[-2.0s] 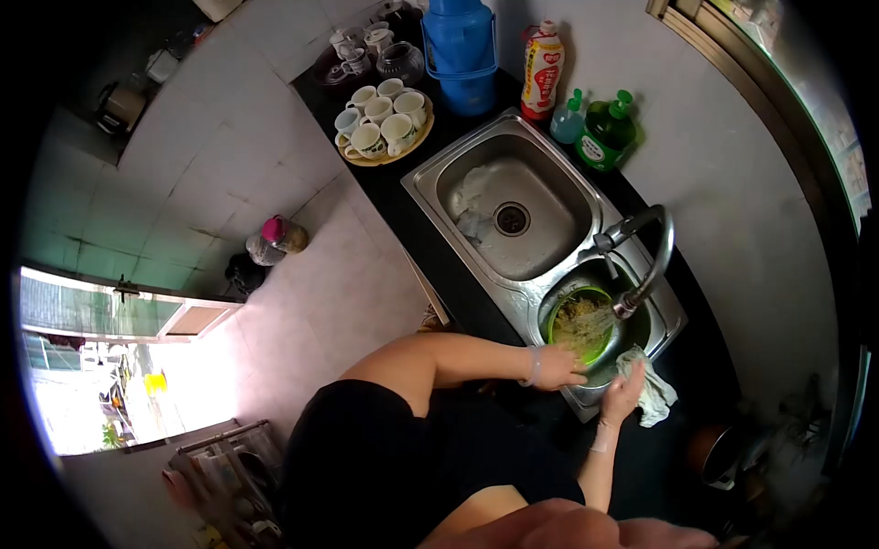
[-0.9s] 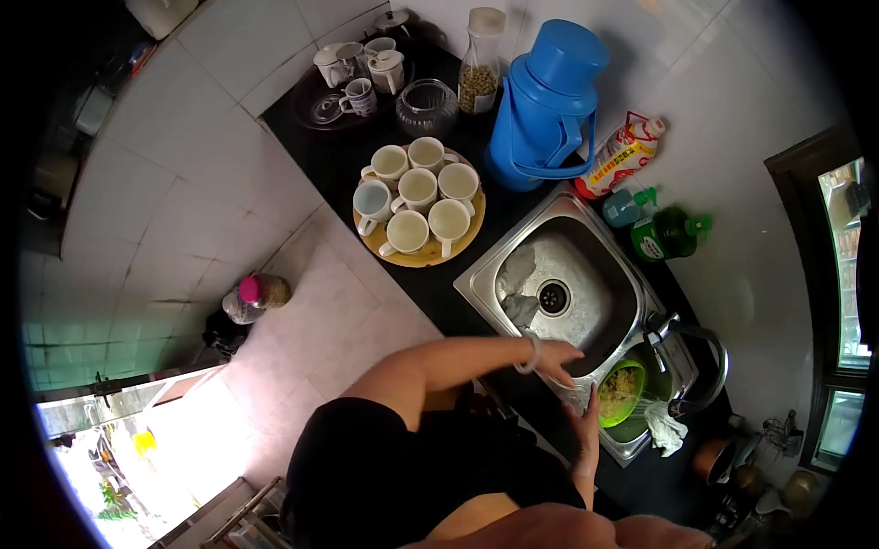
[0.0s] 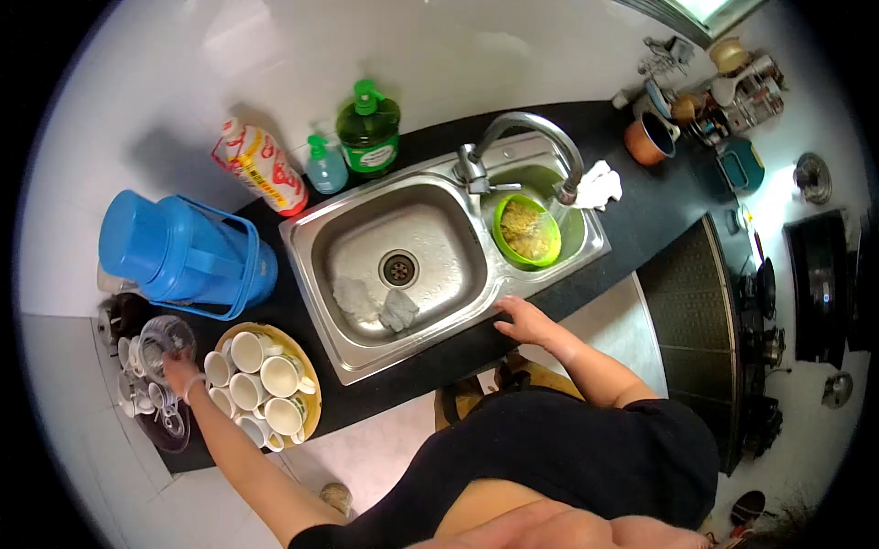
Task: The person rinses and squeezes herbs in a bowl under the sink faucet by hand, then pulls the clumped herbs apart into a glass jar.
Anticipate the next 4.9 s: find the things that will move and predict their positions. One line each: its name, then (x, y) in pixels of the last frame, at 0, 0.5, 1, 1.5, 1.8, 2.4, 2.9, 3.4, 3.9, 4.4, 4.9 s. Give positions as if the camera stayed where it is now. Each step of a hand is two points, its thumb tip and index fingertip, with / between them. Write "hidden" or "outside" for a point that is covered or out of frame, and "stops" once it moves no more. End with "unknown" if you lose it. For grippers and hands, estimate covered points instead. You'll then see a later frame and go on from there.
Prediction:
ribbed glass jar: (168, 343) (204, 415) (545, 307) (638, 239) (642, 220) (629, 193) (618, 180) stops
white dishcloth: (595, 187) (595, 187) (594, 183) (574, 193) (571, 172) (561, 159) stops
left hand: (185, 351)/(173, 355) (230, 443)/(216, 447) (579, 347)/(562, 335) (658, 265)/(655, 251) (658, 241)/(656, 233) (648, 205)/(645, 204) (626, 215)/(629, 201) (532, 244)/(519, 234) (521, 242)/(518, 240) (531, 232)/(526, 230) (526, 236)/(516, 230)
right hand: (497, 327)/(496, 307) (565, 258)/(563, 247) (594, 196)/(589, 185) (584, 165)/(577, 167) (584, 144)/(574, 150) (633, 132)/(625, 129) (647, 194)/(641, 190) (563, 227)/(551, 219) (549, 232)/(536, 222) (545, 235)/(532, 231) (546, 224)/(538, 215)

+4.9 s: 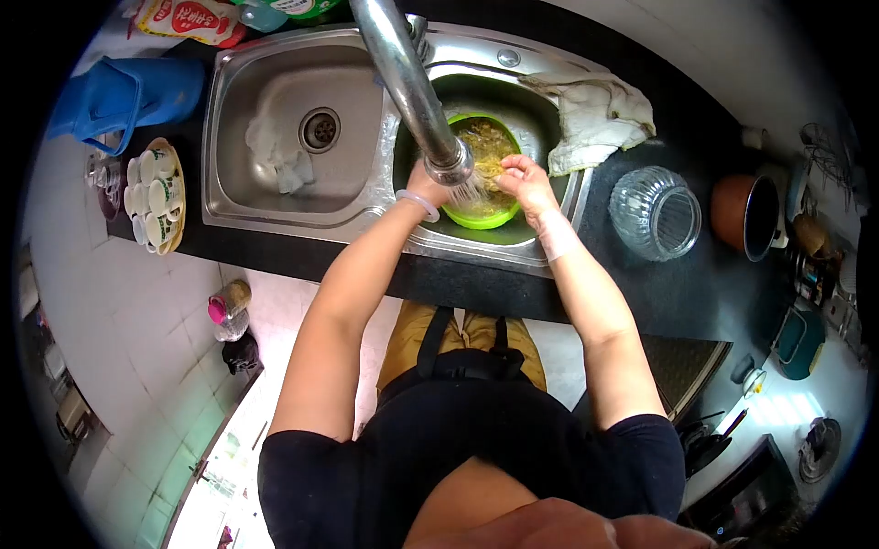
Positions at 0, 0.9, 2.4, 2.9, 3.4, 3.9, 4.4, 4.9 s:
left hand: (464, 176)/(460, 161) (473, 167)/(470, 149) (463, 139)/(462, 121) (451, 103)/(423, 79) (448, 77)/(424, 84) (442, 76)/(421, 87) (453, 158)/(436, 132) (454, 172)/(460, 160)
right hand: (497, 180)/(500, 162) (477, 169)/(476, 158) (493, 196)/(480, 172) (494, 196)/(486, 179) (493, 200)/(485, 182) unknown

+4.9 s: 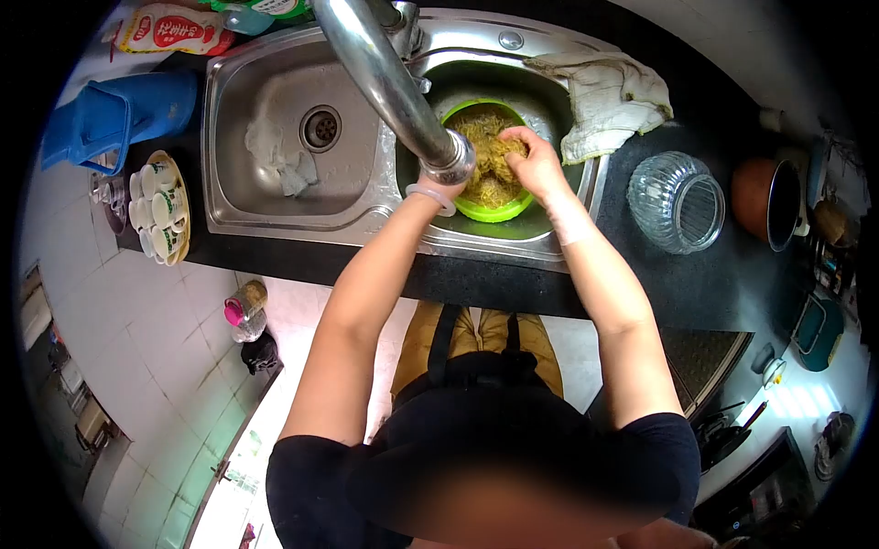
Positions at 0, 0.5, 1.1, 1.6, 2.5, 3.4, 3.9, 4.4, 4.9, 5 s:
left hand: (461, 165)/(467, 152) (466, 161)/(458, 144) (482, 175)/(486, 136) (471, 174)/(472, 137) (473, 150)/(470, 129) (523, 166)/(511, 147) (507, 150)/(505, 145) (458, 131)/(463, 124) (488, 135)/(496, 132) (494, 140)/(509, 116)
right hand: (511, 156)/(503, 134) (495, 169)/(494, 160) (492, 184)/(481, 149) (495, 166)/(493, 136) (488, 157)/(496, 137) (517, 141)/(498, 135) (512, 145)/(496, 141) (524, 143)/(493, 145) (483, 183)/(476, 163) (491, 184)/(476, 163)

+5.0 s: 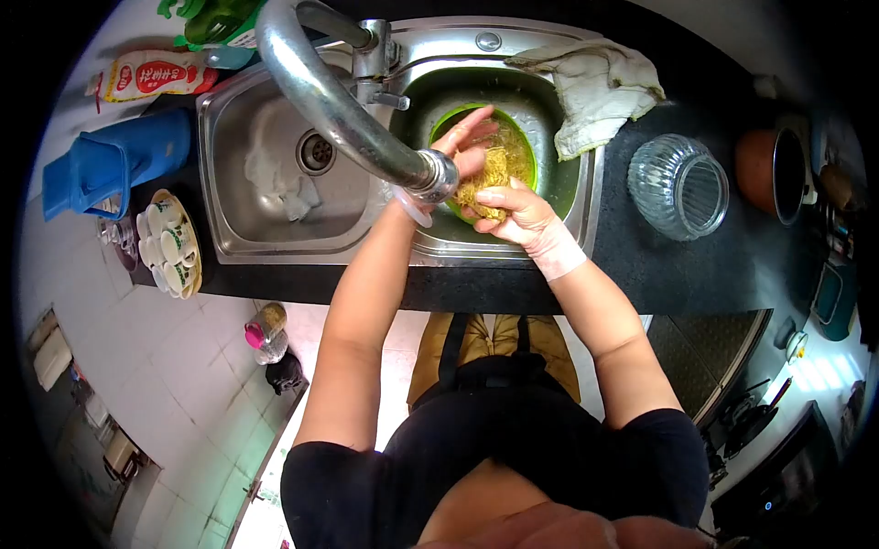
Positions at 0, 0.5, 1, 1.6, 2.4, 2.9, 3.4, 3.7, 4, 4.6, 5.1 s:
clump of yellow-green herbs: (486, 184) (496, 191) (498, 194) (482, 159) (516, 195) (503, 179) (509, 186) (524, 196) (520, 192) (514, 190) (511, 193)
left hand: (481, 148)/(494, 120) (509, 169)/(516, 170) (499, 145)/(491, 176) (461, 116)/(471, 137) (555, 196)/(532, 197) (484, 125)/(498, 141) (551, 195)/(546, 181) (575, 215)/(555, 205) (569, 196)/(548, 196) (560, 187)/(541, 188) (553, 187)/(538, 188)
right hand: (483, 193)/(467, 173) (479, 205)/(466, 191) (482, 206)/(477, 200) (516, 138)/(494, 128) (511, 156)/(494, 163) (523, 139)/(488, 132) (515, 152)/(505, 144) (527, 157)/(504, 154) (522, 161)/(504, 164) (514, 159)/(498, 158) (521, 159)/(502, 156)

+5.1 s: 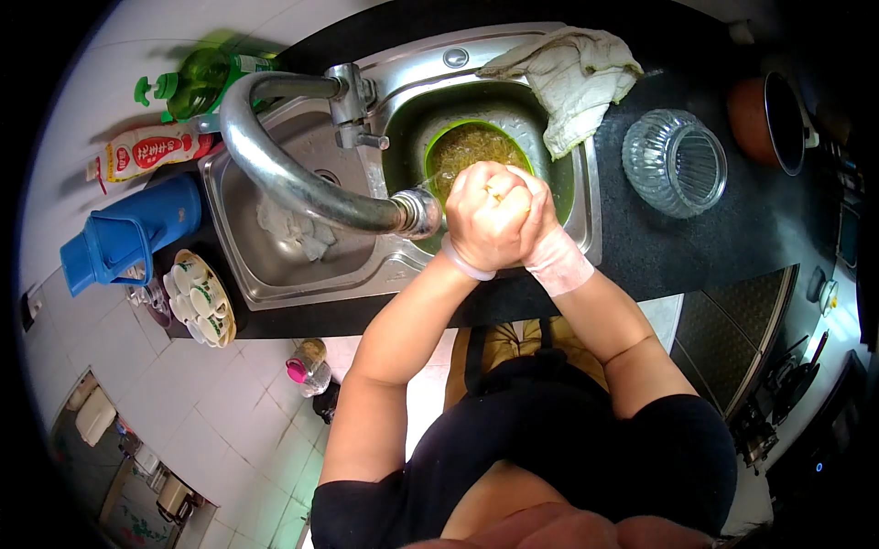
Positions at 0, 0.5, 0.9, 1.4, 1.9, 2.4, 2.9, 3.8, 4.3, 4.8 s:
clump of yellow-green herbs: (500, 209) (497, 204) (493, 212) (491, 216) (505, 218) (511, 222) (529, 218) hidden hidden (551, 220)
left hand: (537, 196)/(523, 200) (473, 165)/(481, 158) (512, 202)/(506, 194) (510, 191)/(506, 197) (526, 191)/(523, 197) (532, 196)/(528, 201) (536, 188)/(535, 170) unknown
right hand: (505, 172)/(486, 173) (513, 150)/(478, 148) (490, 163)/(471, 168) (492, 170)/(479, 181) (506, 183)/(490, 187) (520, 186)/(500, 190) (552, 162)/(513, 153) outside/(679, 507) (682, 485)/(566, 369) (562, 155)/(520, 153)

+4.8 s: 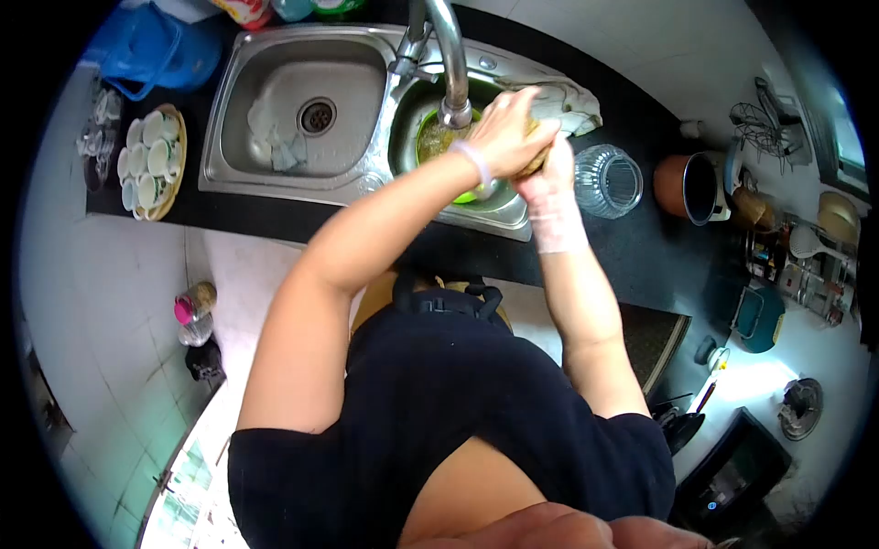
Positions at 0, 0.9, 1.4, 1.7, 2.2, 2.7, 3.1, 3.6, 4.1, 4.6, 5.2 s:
clump of yellow-green herbs: (533, 151) (548, 179) (637, 184) (652, 188) (651, 197) (643, 189) (646, 190) (652, 193) (648, 196) (653, 191) (652, 190)
left hand: (551, 127)/(536, 94) (531, 172)/(532, 157) (624, 179)/(624, 161) (635, 174)/(634, 157) (633, 171)/(635, 160) (631, 171)/(630, 168) (639, 193)/(647, 180) (635, 179)/(641, 166) (641, 191)/(641, 178) stops
right hand: (549, 123)/(526, 113) (576, 180)/(565, 155) (651, 196)/(649, 171) (667, 205)/(672, 184) (659, 203)/(668, 192) (653, 204)/(657, 192) (652, 200)/(655, 190) (657, 199)/(658, 188) (659, 185)/(653, 174) (667, 186)/(660, 172) (661, 190)/(663, 173)

